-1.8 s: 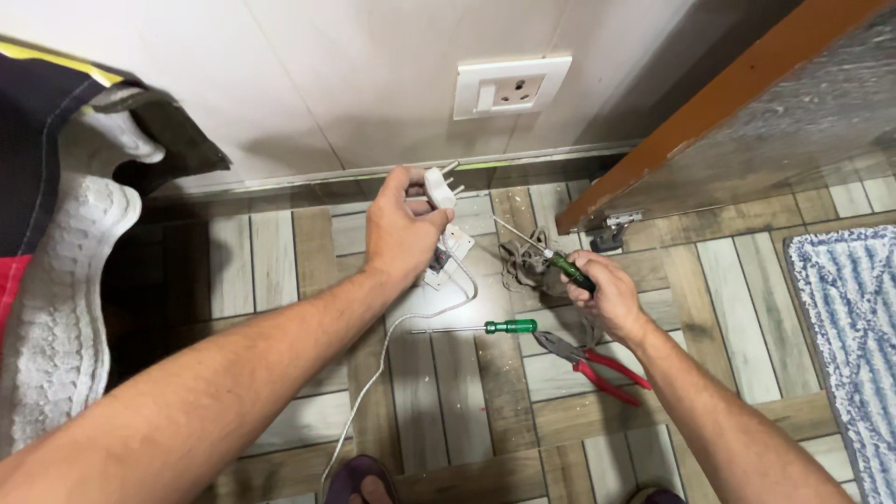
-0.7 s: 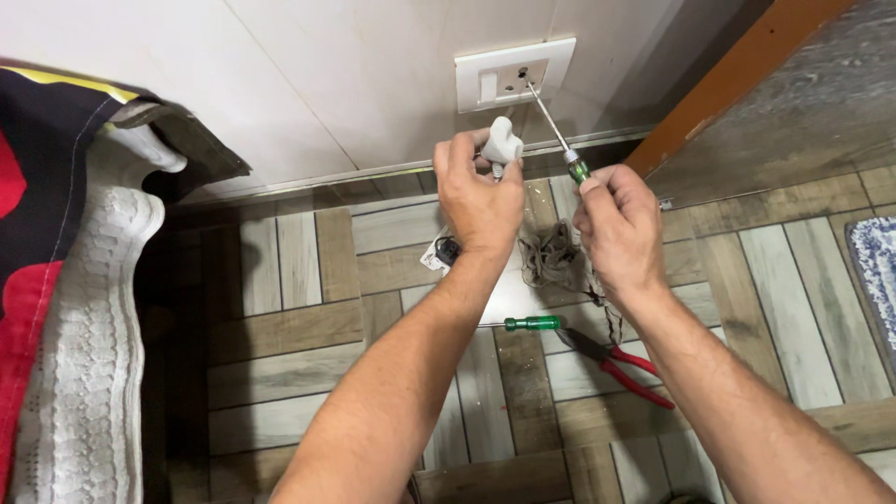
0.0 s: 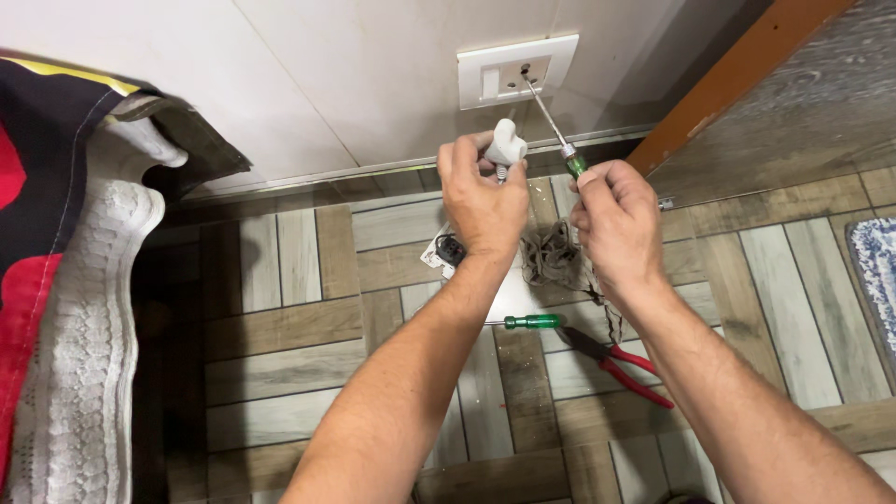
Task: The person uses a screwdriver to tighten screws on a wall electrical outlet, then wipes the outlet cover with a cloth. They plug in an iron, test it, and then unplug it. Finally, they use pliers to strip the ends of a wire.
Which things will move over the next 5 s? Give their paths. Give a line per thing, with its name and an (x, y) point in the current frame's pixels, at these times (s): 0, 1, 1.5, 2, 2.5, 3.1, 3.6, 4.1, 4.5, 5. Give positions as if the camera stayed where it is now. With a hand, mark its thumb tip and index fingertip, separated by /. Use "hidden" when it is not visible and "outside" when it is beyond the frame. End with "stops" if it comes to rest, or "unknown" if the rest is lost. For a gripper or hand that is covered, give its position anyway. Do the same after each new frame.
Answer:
white three-pin plug with cord: (504, 146) (515, 128) (515, 124) (522, 112) (523, 107) (516, 113) (515, 123) stops
dark green screwdriver with white collar: (567, 148) (569, 140) (570, 133) (577, 121) (578, 121) (599, 138) (591, 132) (577, 131) (575, 142) (576, 131)
left hand: (520, 163)/(496, 141) (532, 144)/(503, 125) (533, 140)/(503, 121) (542, 130)/(509, 112) (541, 124)/(515, 107) (532, 123)/(510, 110) (536, 136)/(506, 122) stops
right hand: (587, 177)/(579, 191) (590, 165)/(580, 183) (593, 152)/(579, 173) (607, 138)/(595, 162) (609, 135)/(598, 161) (630, 158)/(624, 174) (615, 155)/(612, 172) (596, 153)/(599, 174) (595, 162)/(597, 182) (592, 148)/(599, 170)

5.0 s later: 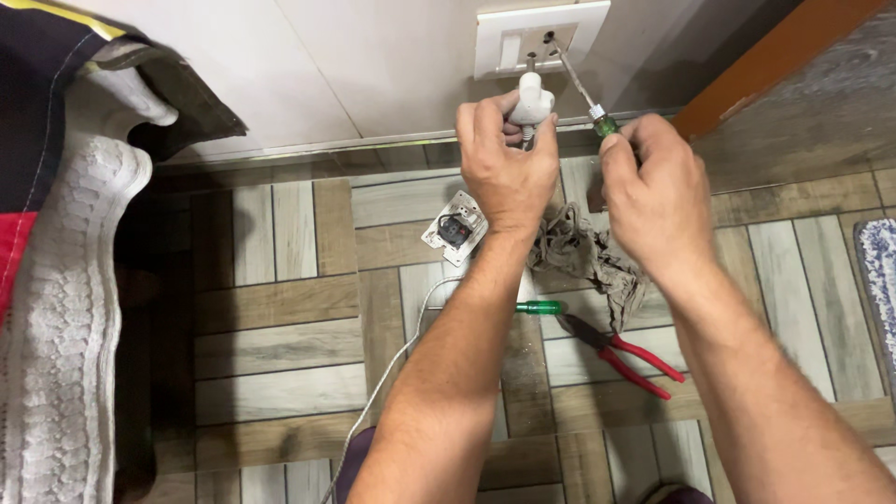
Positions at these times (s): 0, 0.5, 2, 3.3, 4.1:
white three-pin plug with cord: (531, 99) (532, 95) (525, 92) (538, 68) (535, 62)
left hand: (551, 118)/(521, 98) (553, 115)/(523, 94) (542, 111)/(516, 85) (544, 87)/(525, 60) (541, 78)/(524, 58)
right hand: (614, 130)/(618, 155) (608, 128)/(622, 149) (577, 154)/(604, 154) (581, 152)/(605, 153) (603, 150)/(628, 154)

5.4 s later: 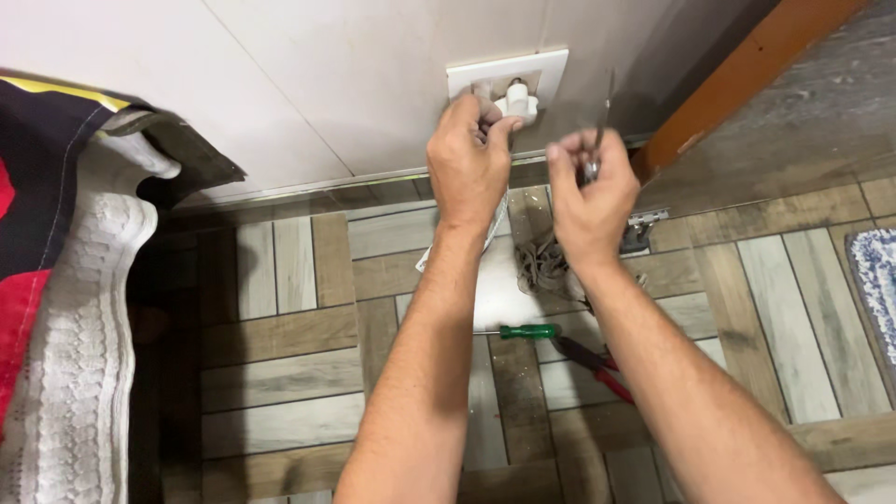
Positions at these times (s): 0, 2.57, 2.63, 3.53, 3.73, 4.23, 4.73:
white three-pin plug with cord: (517, 102) hidden hidden (540, 138) stops
dark green screwdriver with white collar: (592, 162) hidden hidden (542, 245) (534, 237) (593, 149) (591, 211)

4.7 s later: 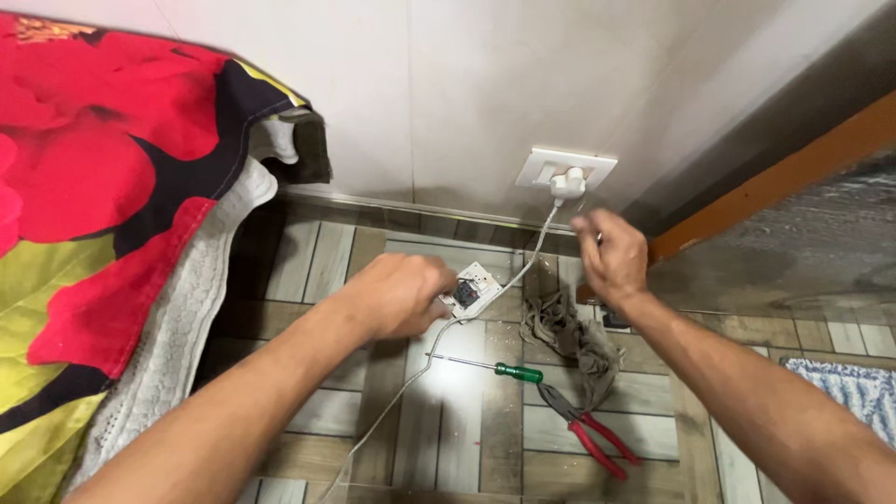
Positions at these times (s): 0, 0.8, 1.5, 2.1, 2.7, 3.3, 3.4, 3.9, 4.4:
dark green screwdriver with white collar: (595, 235) (629, 180) (633, 166) (624, 181) (610, 198) (602, 209) (600, 208) (599, 211) (608, 266)
left hand: (441, 312)/(442, 295) (544, 149)/(516, 168) (536, 141)/(523, 165) (525, 167)/(499, 179) (518, 170)/(498, 181) (524, 142)/(519, 162) (537, 130)/(516, 177) (538, 123)/(515, 170) (534, 199)/(492, 209)
right hand: (576, 219)/(587, 230) (599, 160)/(602, 184) (597, 156)/(598, 185) (593, 167)/(601, 184) (588, 183)/(586, 193) (607, 166)/(592, 175) (607, 166)/(593, 175) (606, 166)/(591, 175) (584, 236)/(579, 242)

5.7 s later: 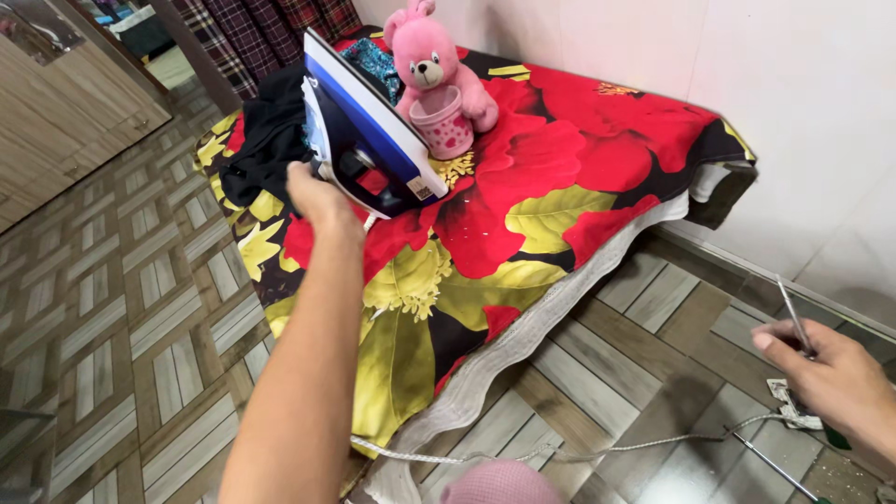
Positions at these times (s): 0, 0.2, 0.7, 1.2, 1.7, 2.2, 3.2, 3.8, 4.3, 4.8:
dark green screwdriver with white collar: (809, 350) (826, 359) (842, 381) (822, 397) (825, 412) (815, 419) (832, 405) (840, 400) (856, 409) (851, 411)
blue and white steam iron: (367, 140) (366, 132) (366, 133) (365, 171) (400, 151) (413, 152) (441, 157) (493, 130) (516, 124) (532, 103)
left hand: (298, 155)/(322, 153) (303, 157)/(328, 135) (287, 114)/(328, 94) (381, 66)/(407, 126) (448, 60)/(447, 120) (436, 99)/(469, 121) (404, 185)/(405, 156) (461, 192)/(444, 164) (516, 196)/(482, 184) (578, 175)/(561, 158)
right hand: (759, 339)/(762, 340) (777, 347)/(776, 345) (794, 367)/(790, 363) (772, 381)/(781, 386) (776, 391)/(781, 395) (772, 401)/(777, 403) (778, 392)/(779, 386) (790, 387)/(784, 381) (804, 394)/(804, 391) (797, 392)/(799, 391)

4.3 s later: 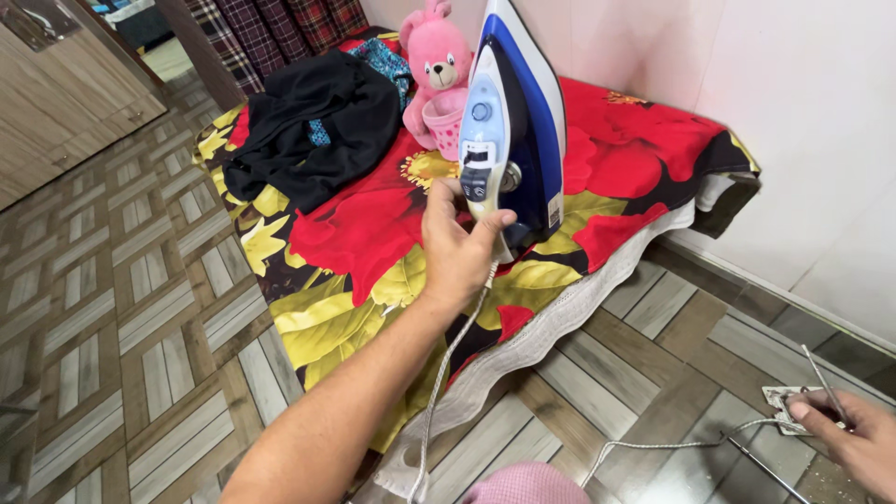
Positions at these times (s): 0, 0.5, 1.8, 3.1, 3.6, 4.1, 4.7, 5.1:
dark green screwdriver with white collar: (846, 423) (841, 424) (849, 445) outside outside outside outside outside
blue and white steam iron: (511, 137) (528, 116) (560, 87) (581, 95) stops
left hand: (511, 208)/(476, 195) (571, 188)/(555, 171) (625, 110)/(613, 89) (617, 164)/(594, 129) (597, 229)/(603, 205) (588, 248)/(602, 226) (592, 252)/(609, 233) (639, 318)/(662, 306)
right hand: (794, 407)/(794, 404) (787, 405)/(790, 404) (798, 422)/(802, 427) outside outside outside outside outside

